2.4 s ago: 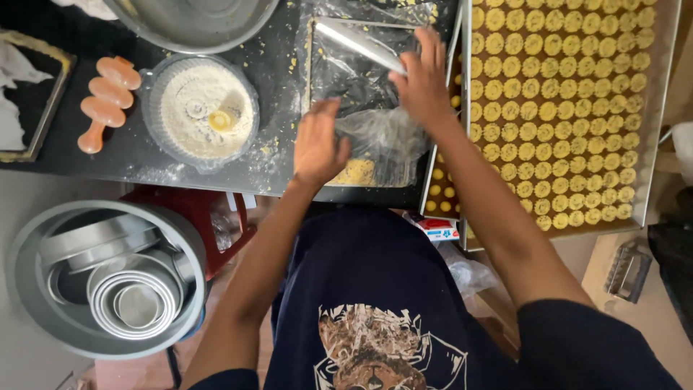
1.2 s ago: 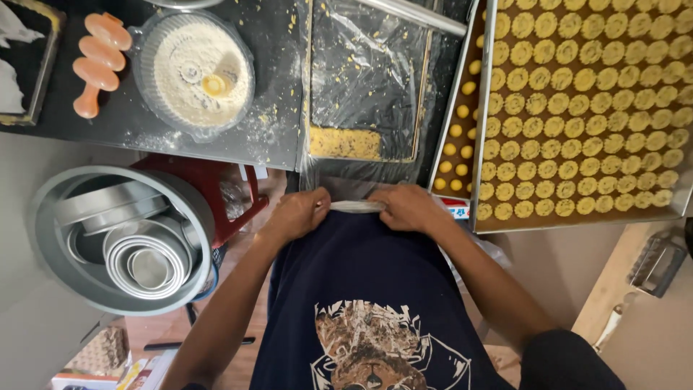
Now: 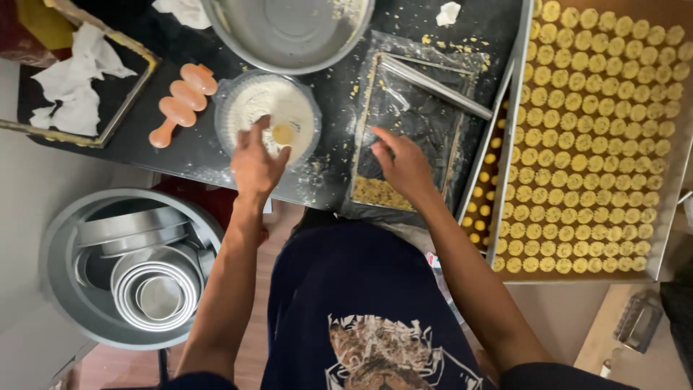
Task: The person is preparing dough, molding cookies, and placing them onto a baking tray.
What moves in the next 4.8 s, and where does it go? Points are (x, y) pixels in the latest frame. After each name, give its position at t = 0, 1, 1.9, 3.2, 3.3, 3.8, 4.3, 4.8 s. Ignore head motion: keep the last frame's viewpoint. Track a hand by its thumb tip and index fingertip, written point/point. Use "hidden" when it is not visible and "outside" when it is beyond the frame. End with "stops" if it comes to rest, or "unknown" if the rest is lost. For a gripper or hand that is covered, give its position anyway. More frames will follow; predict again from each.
small cream cookie cutter: (284, 133) (284, 130) (290, 123) (277, 130) (277, 131) (277, 138) (343, 125) (389, 182)
left hand: (284, 147)/(266, 118) (263, 134)/(270, 134) (280, 159)/(262, 132) (267, 149)/(264, 127) (259, 139)/(274, 129) (254, 135)/(281, 145) (282, 147)/(275, 140) (360, 189)/(365, 172)
right hand: (377, 148)/(375, 128) (288, 137)/(287, 121) (291, 121)/(295, 117) (278, 143)/(277, 118) (277, 145)/(275, 117) (280, 151)/(275, 127) (353, 127)/(345, 110) (388, 190)/(399, 164)

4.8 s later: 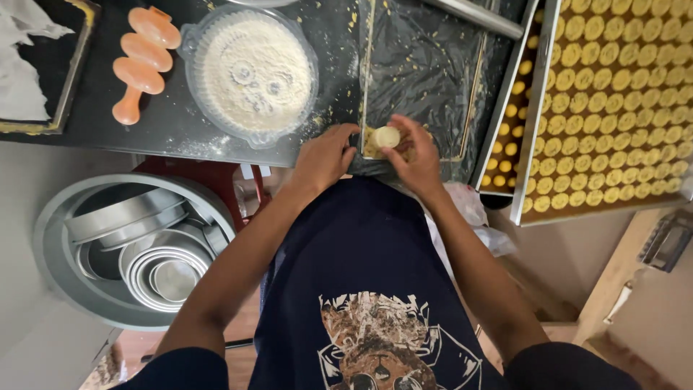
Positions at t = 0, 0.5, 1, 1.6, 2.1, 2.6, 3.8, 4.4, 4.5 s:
small cream cookie cutter: (387, 138) (378, 144) (378, 145) (376, 142) (373, 143) stops
left hand: (354, 150)/(357, 130) (360, 150)/(364, 129) (360, 151)/(368, 133) (358, 149)/(365, 129) (359, 153)/(362, 127) (361, 156)/(366, 128) (372, 151)/(367, 137) stops
right hand: (386, 148)/(397, 115) (377, 157)/(383, 127) (377, 158)/(384, 124) (386, 159)/(385, 125) (370, 151)/(380, 128) (368, 153)/(378, 129) (372, 95)/(392, 67) (371, 145)/(375, 137) (370, 144)/(374, 138)

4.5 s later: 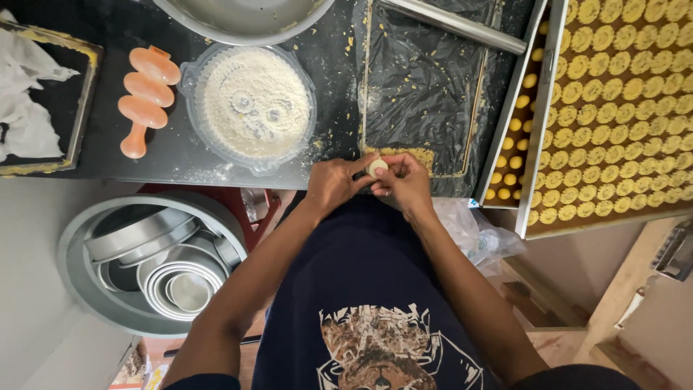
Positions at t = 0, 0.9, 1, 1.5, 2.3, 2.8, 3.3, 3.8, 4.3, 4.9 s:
small cream cookie cutter: (377, 168) (377, 170) (379, 170) (410, 159) (436, 141) (436, 145) (443, 147) (438, 148) (436, 148) (432, 144)
round yellow dough cookie: hidden hidden hidden (408, 176) (446, 175) (444, 177) (459, 185) (450, 180) (448, 176) (433, 158)
left hand: (378, 177)/(377, 154) (367, 180)/(375, 148) (367, 181)/(376, 149) (399, 193)/(386, 129) (433, 166)/(435, 128) (436, 166)/(439, 130) (430, 177)/(438, 145) (421, 168)/(423, 150) (422, 172)/(426, 133) (402, 149)/(409, 112)
right hand: (378, 168)/(382, 161) (371, 177)/(385, 167) (370, 177)/(386, 168) (427, 150)/(411, 151) (446, 143)/(449, 137) (447, 144)/(448, 135) (443, 156)/(459, 137) (439, 155)/(454, 136) (441, 151)/(454, 133) (455, 138)/(441, 134)

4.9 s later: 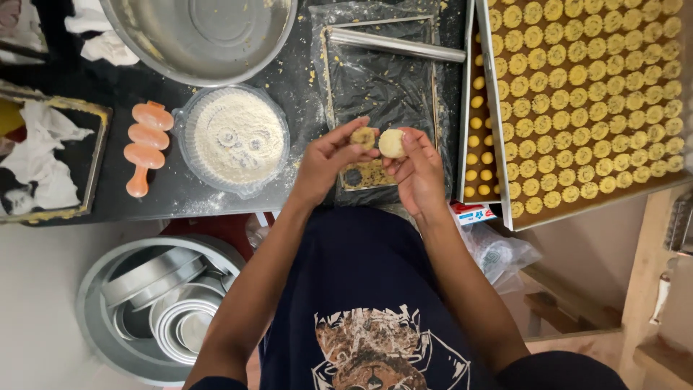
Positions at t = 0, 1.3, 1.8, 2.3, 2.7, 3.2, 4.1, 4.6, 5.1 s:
small cream cookie cutter: (392, 143) hidden hidden hidden (574, 161) (421, 176) (361, 185) stops
round yellow dough cookie: (363, 138) outside outside outside outside hidden hidden hidden hidden
left hand: (362, 149)/(365, 118) outside outside outside outside (342, 111)/(326, 83) (342, 190)/(343, 176) stops

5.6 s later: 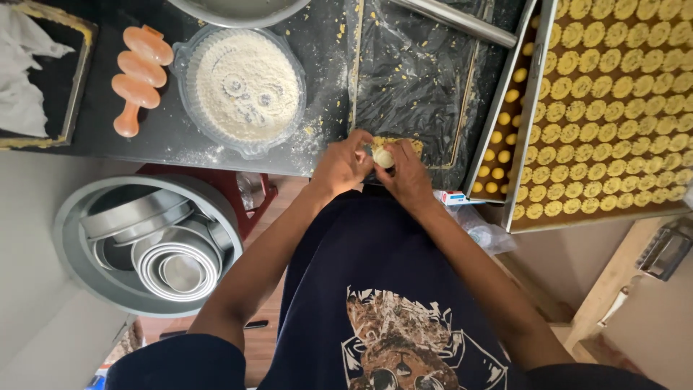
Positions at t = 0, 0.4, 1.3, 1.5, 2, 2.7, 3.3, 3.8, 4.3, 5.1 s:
small cream cookie cutter: (382, 157) (385, 158) (387, 158) (388, 155) (422, 141) (451, 132) (457, 130) (466, 128) (467, 130) (460, 130)
round yellow dough cookie: hidden hidden hidden hidden (413, 144) (441, 133) (446, 132) (455, 131) (455, 132) (449, 131)
left hand: (371, 161)/(371, 142) (391, 160)/(378, 148) (388, 159)/(378, 150) (373, 148)/(372, 146) (412, 166)/(412, 113) (460, 158)/(467, 105) (461, 155)/(469, 113) (465, 158)/(476, 112) (461, 151)/(470, 126) (454, 151)/(460, 129)
right hand: (377, 165)/(387, 145) (380, 169)/(385, 146) (381, 166)/(385, 144) (382, 166)/(390, 149) (437, 140)/(423, 126) (467, 132)/(458, 126) (467, 132)/(470, 130) (473, 134)/(476, 125) (474, 136)/(478, 127) (469, 138)/(473, 130)

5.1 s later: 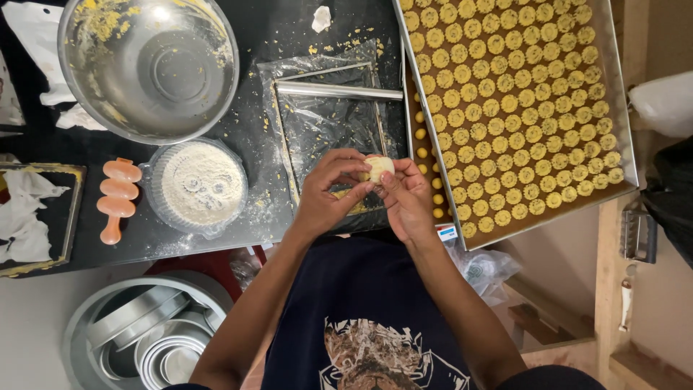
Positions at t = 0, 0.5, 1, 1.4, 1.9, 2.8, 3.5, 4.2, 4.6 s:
small cream cookie cutter: (379, 169) (375, 169) (375, 173) (371, 175) (369, 177) (370, 176) (368, 177) (388, 169) (443, 165)
round yellow dough cookie: (365, 172) (360, 171) (360, 174) (356, 176) (354, 178) (355, 179) (352, 178) (344, 160) (397, 85)
left hand: (369, 187)/(367, 169) (367, 187)/(361, 162) (363, 187)/(360, 171) (360, 189)/(356, 160) (354, 184)/(354, 167) (356, 193)/(353, 166) (353, 188)/(349, 165) (342, 161)/(347, 146) (401, 92)/(404, 74)
right hand: (387, 173)/(390, 166) (382, 173)/(384, 155) (380, 179)/(377, 156) (376, 180)/(376, 160) (369, 189)/(376, 164) (372, 185)/(374, 163) (367, 193)/(373, 163) (395, 176)/(397, 157) (448, 175)/(454, 158)

